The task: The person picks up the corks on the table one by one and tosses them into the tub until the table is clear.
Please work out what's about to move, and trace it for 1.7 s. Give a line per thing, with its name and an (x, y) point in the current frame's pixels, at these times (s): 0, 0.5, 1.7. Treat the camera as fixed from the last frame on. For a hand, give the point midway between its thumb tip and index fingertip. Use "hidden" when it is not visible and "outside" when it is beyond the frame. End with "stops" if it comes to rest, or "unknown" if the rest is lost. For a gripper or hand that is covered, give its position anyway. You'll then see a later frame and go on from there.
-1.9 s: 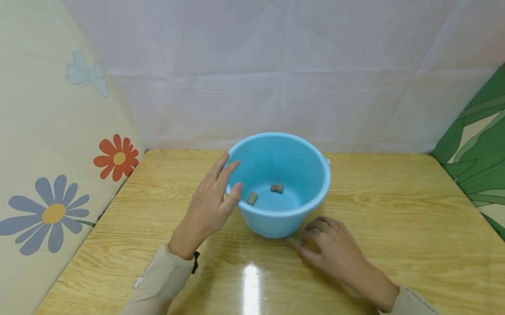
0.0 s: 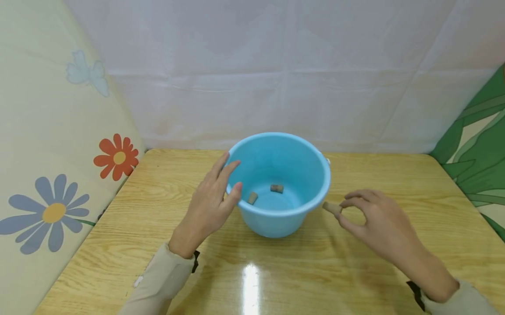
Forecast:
tan cylindrical cork: (332, 208) (344, 187) (320, 177)
right hand: (344, 215) (357, 193) (333, 180)

